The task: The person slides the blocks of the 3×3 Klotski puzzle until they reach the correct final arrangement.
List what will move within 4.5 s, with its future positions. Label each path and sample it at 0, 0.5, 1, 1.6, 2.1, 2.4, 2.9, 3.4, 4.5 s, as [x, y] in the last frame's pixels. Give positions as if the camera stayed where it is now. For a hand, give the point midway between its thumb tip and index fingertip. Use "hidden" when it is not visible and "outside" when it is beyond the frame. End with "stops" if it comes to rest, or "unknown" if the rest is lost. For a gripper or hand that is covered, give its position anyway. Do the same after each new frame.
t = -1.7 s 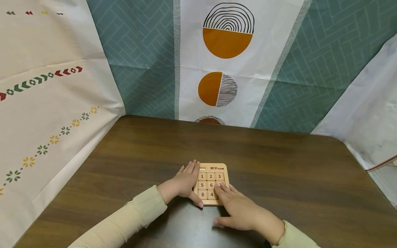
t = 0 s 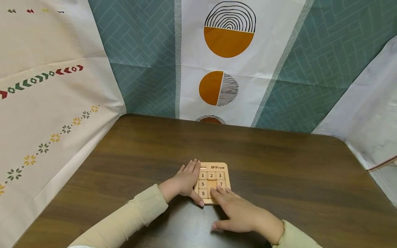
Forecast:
wooden number 5 tile: [203, 184] [203, 184] [203, 184] [203, 184] [203, 184] [203, 185] [204, 194] stops
wooden number 6 tile: [213, 193] [212, 189] [212, 185] [213, 184] [213, 184] [212, 184] [212, 184] [204, 184] [204, 185]
wooden number 8 tile: [203, 194] [203, 194] [203, 194] [204, 193] [212, 194] stops
right hand: [208, 206] [203, 208] [205, 205] [203, 211] [206, 207] [200, 198] [207, 202] [201, 200] [217, 211]

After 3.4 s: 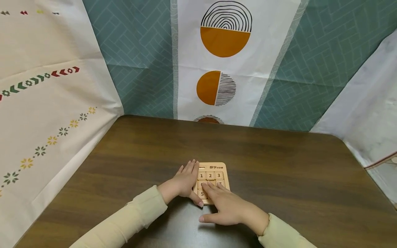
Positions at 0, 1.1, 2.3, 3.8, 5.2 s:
wooden number 4 tile: hidden [222, 194] hidden [211, 185] [211, 185]
wooden number 7 tile: [220, 184] [220, 184] [213, 187] [212, 194] [212, 194]
wooden number 8 tile: [212, 194] [212, 194] hidden [221, 194] [220, 184]
right hand: [200, 200] [216, 211] [210, 198] [214, 212] [201, 212]

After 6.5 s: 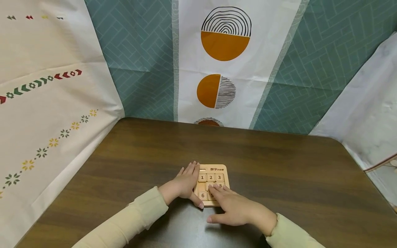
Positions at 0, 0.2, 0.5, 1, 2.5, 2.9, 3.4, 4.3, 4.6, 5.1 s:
wooden number 4 tile: [211, 187] [203, 187] stops
wooden number 5 tile: [212, 196] [211, 196] [211, 195] [212, 186] [211, 186] [211, 186] [212, 186] [218, 185] stops
wooden number 6 tile: [203, 196] [203, 196] [203, 196] [203, 196] [203, 196] [203, 196] [203, 196] [203, 194] [211, 193] [211, 194]
wooden number 8 tile: [220, 186] [220, 186] [220, 186] hidden [221, 194] [221, 195] hidden hidden hidden hidden
right hand: [205, 202] [200, 202] [206, 210] [210, 203] [213, 209] [214, 212] [207, 202] [201, 206] [206, 210] [200, 200]

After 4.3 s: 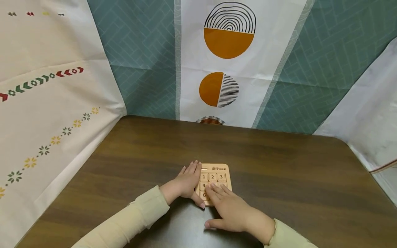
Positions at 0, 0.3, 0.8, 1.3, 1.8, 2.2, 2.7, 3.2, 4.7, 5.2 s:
wooden number 4 tile: [204, 185] [204, 185] [204, 186] [204, 195] [204, 195] [204, 195] [204, 195] [204, 195] [204, 195] [204, 189]
wooden number 6 tile: [205, 195] [213, 194] [213, 194] [213, 194] [214, 194] [213, 190] [216, 185] stops
wooden number 7 tile: [213, 185] [213, 185] [213, 186] [212, 186] [204, 185] [204, 185] [204, 185] [204, 185] [213, 186] [213, 185]
wooden number 8 tile: hidden hidden hidden hidden hidden hidden [221, 194] [214, 195] stops
right hand: [203, 206] [207, 210] [202, 199] [204, 201] [207, 207] [208, 208] [214, 212] [216, 202] [208, 202] [203, 205]

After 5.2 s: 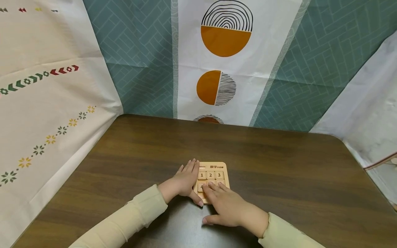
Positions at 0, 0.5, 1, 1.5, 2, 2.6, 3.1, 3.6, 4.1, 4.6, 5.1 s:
wooden number 5 tile: hidden hidden hidden hidden hidden [220, 184] [220, 183] [220, 183] [220, 184] [216, 184] [211, 184]
wooden number 6 tile: [214, 183] [214, 183] [214, 183] [220, 184] [212, 184] [211, 184] [211, 184] [211, 185] [212, 194] stops
wooden number 7 tile: [211, 184] [211, 183] [212, 188] [212, 193] [212, 193] [212, 193] [218, 193] hidden hidden hidden [221, 191]
wooden number 8 tile: [211, 193] [210, 193] [203, 193] stops
right hand: [200, 203] [204, 211] unknown

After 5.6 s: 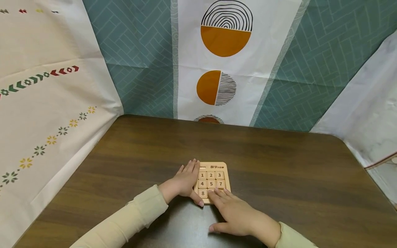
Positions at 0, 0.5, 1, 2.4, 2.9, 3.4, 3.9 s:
wooden number 5 tile: [212, 184] [212, 184] [212, 186] [212, 193] [212, 193] [211, 184] [211, 183]
wooden number 6 tile: [212, 194] [221, 193] hidden hidden [222, 193] hidden hidden
wooden number 8 tile: [203, 194] [203, 194] [203, 194] [203, 194] [203, 194] [203, 194] [212, 193]
right hand: [207, 210] [217, 205] [209, 201] [214, 202] [216, 201] [208, 203] [208, 209]

